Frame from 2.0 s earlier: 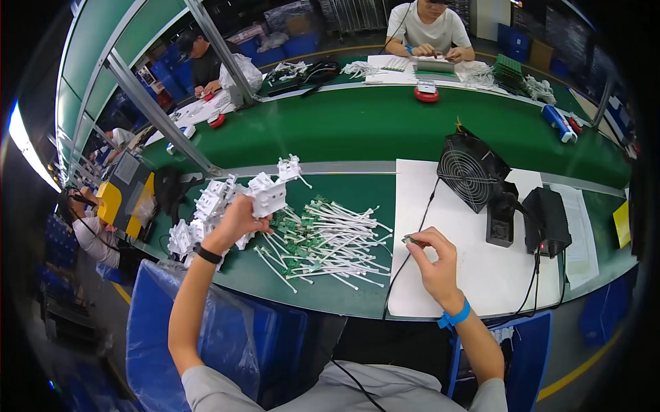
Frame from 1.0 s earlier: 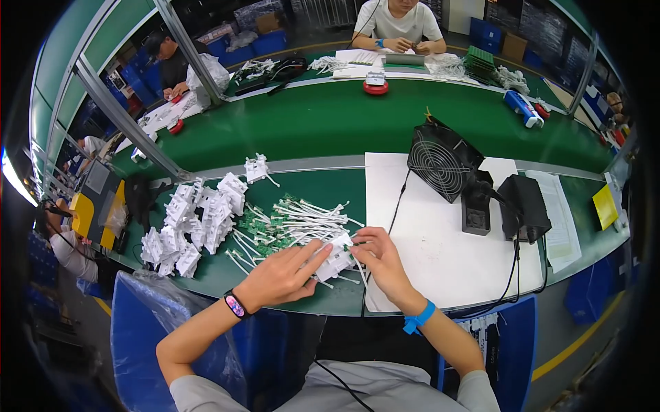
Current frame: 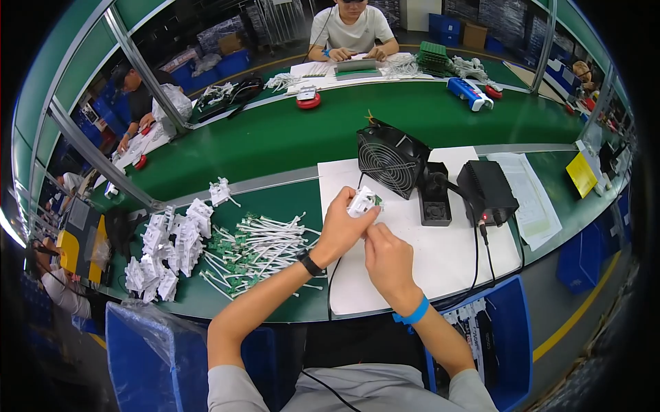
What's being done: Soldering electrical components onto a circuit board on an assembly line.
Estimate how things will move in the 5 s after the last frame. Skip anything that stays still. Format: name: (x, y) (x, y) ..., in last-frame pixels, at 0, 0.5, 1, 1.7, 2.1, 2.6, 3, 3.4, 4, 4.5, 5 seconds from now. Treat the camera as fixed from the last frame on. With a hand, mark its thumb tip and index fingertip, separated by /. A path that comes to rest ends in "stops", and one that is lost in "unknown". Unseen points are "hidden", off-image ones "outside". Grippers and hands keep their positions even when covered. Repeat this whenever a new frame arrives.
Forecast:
white plastic housing: (361, 203) (359, 230) (363, 224) (368, 242) (367, 241) (367, 242) (367, 243) (365, 243) (365, 241) (382, 224) (379, 220)
small green circuit board with white cable: (375, 201) (370, 222) (371, 219) (378, 240) (378, 240) (378, 241) (378, 243) (375, 243) (375, 242) (386, 216) (386, 208)
black soldering iron: (454, 187) (454, 183) (456, 218) (432, 243) (428, 242) (428, 235) (432, 240) (429, 246) (426, 250) (443, 223) (433, 225)
left hand: (374, 205)/(362, 204) (365, 226)/(355, 223) (368, 231)/(359, 208) (363, 258)/(373, 245) (363, 259)/(373, 245) (363, 259)/(373, 241) (362, 259)/(375, 238) (360, 259)/(372, 239) (358, 258)/(373, 239) (382, 244)/(381, 225) (374, 251)/(378, 225)
right hand: (369, 235)/(365, 223) (443, 177)/(447, 176) (446, 210)/(448, 214) (422, 236)/(427, 239) (418, 236)/(424, 239) (422, 227)/(426, 234) (428, 231)/(431, 237) (422, 238)/(426, 244) (418, 242)/(424, 247) (440, 224)/(445, 219) (429, 225)/(436, 220)

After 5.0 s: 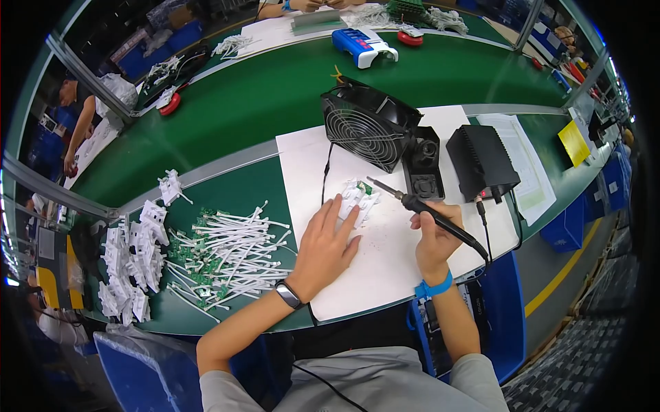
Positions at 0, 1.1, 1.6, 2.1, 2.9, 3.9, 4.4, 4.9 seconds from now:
white plastic housing: (357, 202) (357, 205) (357, 204) (357, 204) (358, 204) (362, 199) (261, 167) (208, 171)
small green circuit board with white cable: (364, 187) (365, 188) (364, 188) (364, 188) (364, 188) (366, 186) (262, 149) hidden
black soldering iron: (425, 210) (408, 205) (418, 207) (425, 205) (485, 185) (443, 156) stops
right hand: (420, 210)/(427, 203) (406, 198)/(408, 201) (420, 199)/(422, 202) (421, 197)/(423, 202) (490, 176)/(485, 180) (440, 174)/(446, 173) (422, 194)/(425, 199) (415, 197)/(417, 200)

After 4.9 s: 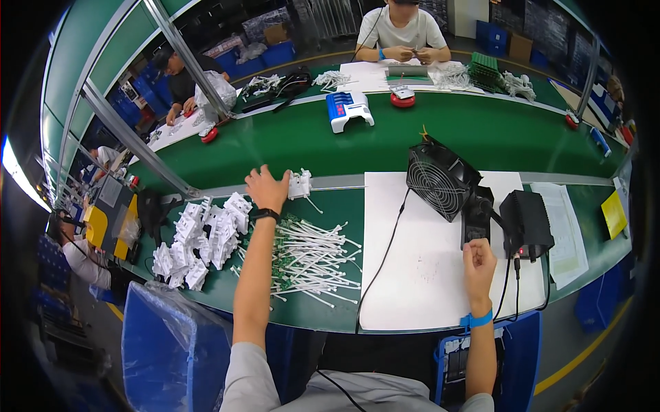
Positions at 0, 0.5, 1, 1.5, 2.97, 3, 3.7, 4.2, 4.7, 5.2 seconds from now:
white plastic housing: (238, 206) (238, 206) (238, 206) (239, 210) (320, 295) (321, 296) (341, 293) (340, 293) (356, 295) (382, 255)
small green circuit board with white cable: hidden hidden hidden (288, 282) hidden hidden (361, 276) (357, 278) (372, 279) (402, 248)
left hand: (289, 174)/(266, 168) (315, 186)/(285, 169) (251, 224)/(232, 202) (249, 222)/(231, 194) (349, 259)/(352, 291) (350, 260)/(352, 291) (363, 252)/(368, 270) (369, 251)/(367, 272) (388, 250)/(386, 262) (395, 261)/(381, 254)
right hand: (466, 245)/(467, 248) (465, 245)/(466, 250) (450, 257)/(450, 261) (299, 298)/(292, 287) (342, 291)/(338, 285) (343, 292)/(339, 286) (349, 286)/(356, 261) (354, 281)/(362, 266) (366, 282)/(371, 262) (394, 250)/(396, 245)

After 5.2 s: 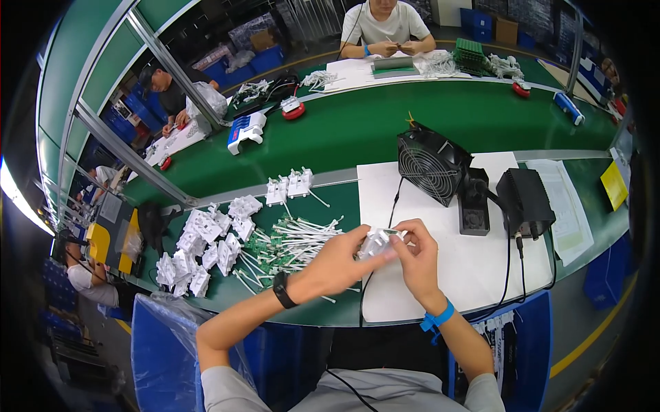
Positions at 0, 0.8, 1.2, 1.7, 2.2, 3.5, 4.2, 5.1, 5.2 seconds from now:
black soldering iron: (491, 196) (491, 196) (491, 196) (491, 195) (491, 194) (472, 240) (469, 247) stops
white plastic housing: (375, 244) (361, 223) (387, 220) (394, 250) (408, 241) stops
small green circuit board with white cable: (397, 236) (376, 216) (401, 214) (404, 237) (417, 230) (418, 243) stops
left hand: (389, 248)/(377, 243) (370, 219)/(361, 217) (396, 220)/(390, 218) (403, 243)/(404, 222) (416, 235)/(408, 220) (399, 263)/(408, 236) (395, 265)/(413, 248) stops
right hand: (389, 238)/(391, 233) (399, 246)/(398, 227) (403, 263)/(397, 246) (482, 195)/(488, 184) (479, 191)/(484, 187) (462, 233)/(467, 235) (458, 241)/(463, 243) stops

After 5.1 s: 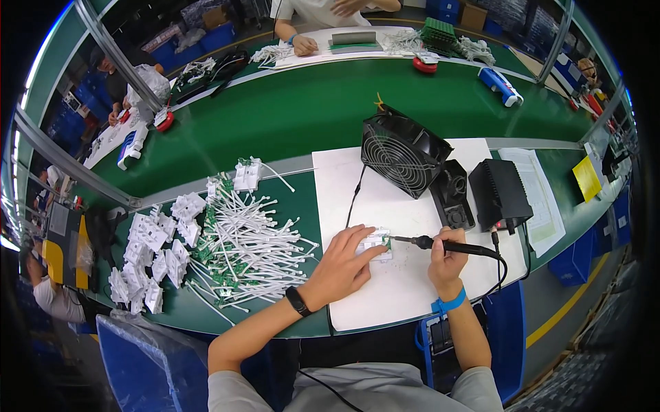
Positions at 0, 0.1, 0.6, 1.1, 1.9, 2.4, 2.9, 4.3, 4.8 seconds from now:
white plastic housing: (375, 244) (375, 245) (374, 244) (371, 248) (371, 247) (377, 247) (388, 252) stops
small green circuit board with white cable: (387, 242) (386, 243) (386, 242) (383, 248) (382, 246) (389, 243) (397, 239) stops
left hand: (363, 265)/(382, 248) (363, 265)/(382, 248) (362, 265)/(380, 248) (360, 265)/(366, 242) (358, 264)/(365, 245) (367, 264)/(375, 249) (385, 279)/(385, 256) (390, 274)/(387, 252) (389, 275)/(387, 253)
right hand: (432, 238)/(437, 240) (435, 238)/(439, 241) (438, 234)/(442, 237) (431, 246)/(436, 247) (429, 245)/(434, 248) (442, 238)/(448, 236) (447, 238)/(453, 245) (429, 241)/(439, 246) (436, 241)/(445, 247)

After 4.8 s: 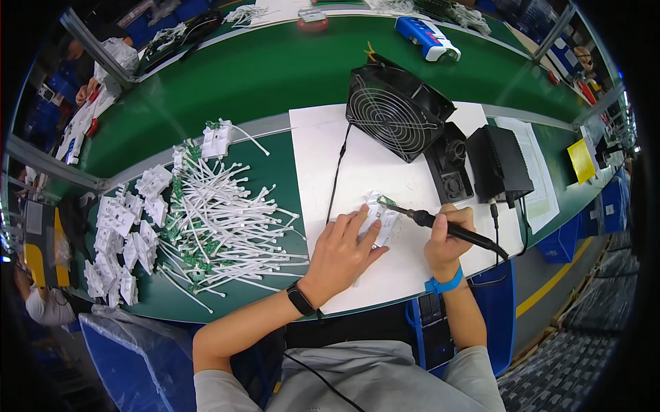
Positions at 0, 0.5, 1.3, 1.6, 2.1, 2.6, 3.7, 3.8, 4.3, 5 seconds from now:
black soldering iron: (439, 225) (444, 232) (445, 230) (453, 233) (502, 171) (471, 156) stops
white plastic housing: (378, 217) (376, 218) (377, 218) (378, 217) (379, 216) (383, 215) (297, 143) (298, 143) (291, 150) (291, 150)
left hand: (378, 248)/(376, 224) (375, 248)/(374, 223) (375, 248)/(374, 223) (376, 248)/(374, 223) (377, 247)/(374, 223) (379, 247)/(375, 221) (306, 155)/(285, 128) (308, 159)/(287, 134) (208, 130)/(211, 122) (199, 157)/(199, 137)
right hand: (432, 212)/(441, 219) (437, 219)/(445, 224) (439, 217)/(445, 223) (448, 220)/(454, 227) (498, 156)/(497, 163) (461, 148)/(463, 147) (446, 185)/(449, 183) (448, 185)/(450, 182) (442, 188)/(445, 184) (442, 187)/(443, 183)

